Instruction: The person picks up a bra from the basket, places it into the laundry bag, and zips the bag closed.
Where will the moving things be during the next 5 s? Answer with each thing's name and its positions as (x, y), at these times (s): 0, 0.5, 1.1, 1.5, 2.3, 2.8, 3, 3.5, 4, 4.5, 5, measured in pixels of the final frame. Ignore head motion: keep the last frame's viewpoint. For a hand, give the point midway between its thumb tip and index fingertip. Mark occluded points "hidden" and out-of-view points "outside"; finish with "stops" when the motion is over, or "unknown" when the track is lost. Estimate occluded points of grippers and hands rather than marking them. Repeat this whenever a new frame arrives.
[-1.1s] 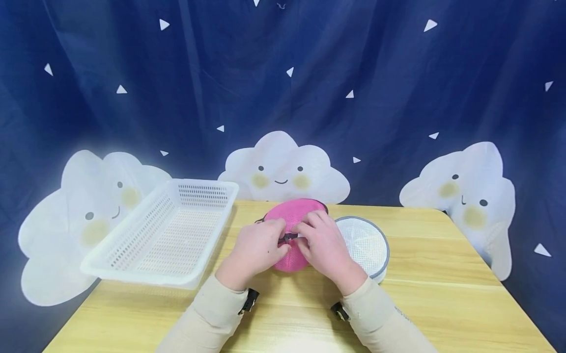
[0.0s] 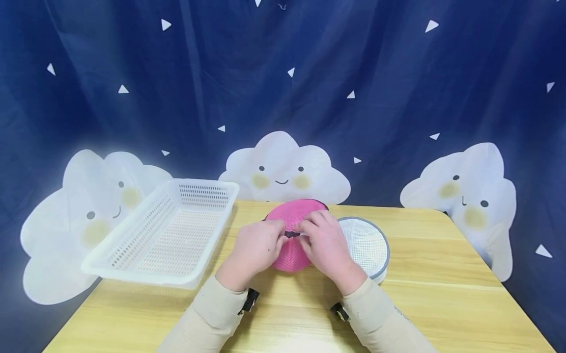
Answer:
left hand: (281, 241) (278, 240) (269, 234) (272, 235) (285, 244) (279, 241) (277, 239) (270, 234) (275, 236) (282, 240) (283, 241)

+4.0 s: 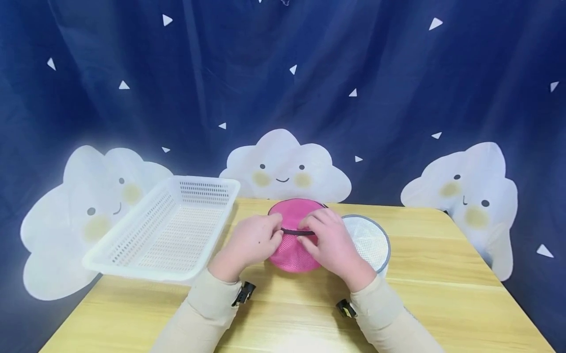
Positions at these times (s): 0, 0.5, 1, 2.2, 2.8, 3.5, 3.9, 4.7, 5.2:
left hand: (277, 234) (283, 239) (284, 239) (271, 230) (280, 235) (286, 245) (285, 245) (274, 247) (272, 243)
right hand: (297, 234) (293, 237) (297, 238) (309, 231) (302, 234) (295, 239) (297, 240) (290, 247) (297, 242)

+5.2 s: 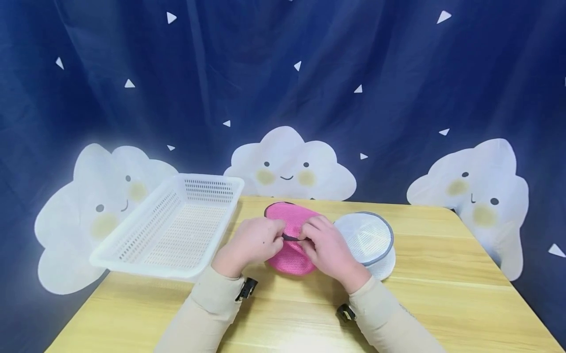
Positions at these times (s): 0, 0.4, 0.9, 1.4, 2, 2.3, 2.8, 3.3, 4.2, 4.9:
left hand: (276, 241) (275, 237) (285, 237) (286, 241) (289, 240) (287, 240) (279, 234) (278, 234) (290, 240) (292, 241)

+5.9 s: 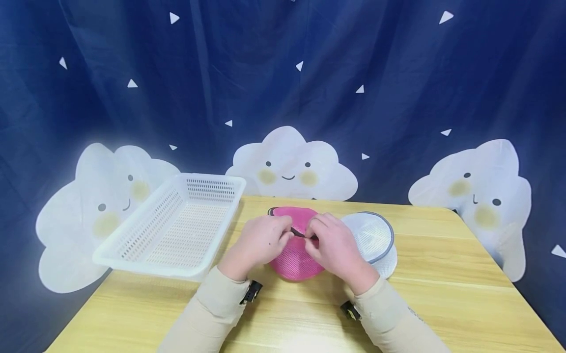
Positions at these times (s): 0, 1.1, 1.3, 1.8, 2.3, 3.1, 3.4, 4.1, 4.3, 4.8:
left hand: (287, 237) (284, 235) (287, 237) (295, 245) (288, 241) (278, 235) (279, 235) (287, 241) (289, 244) (285, 239)

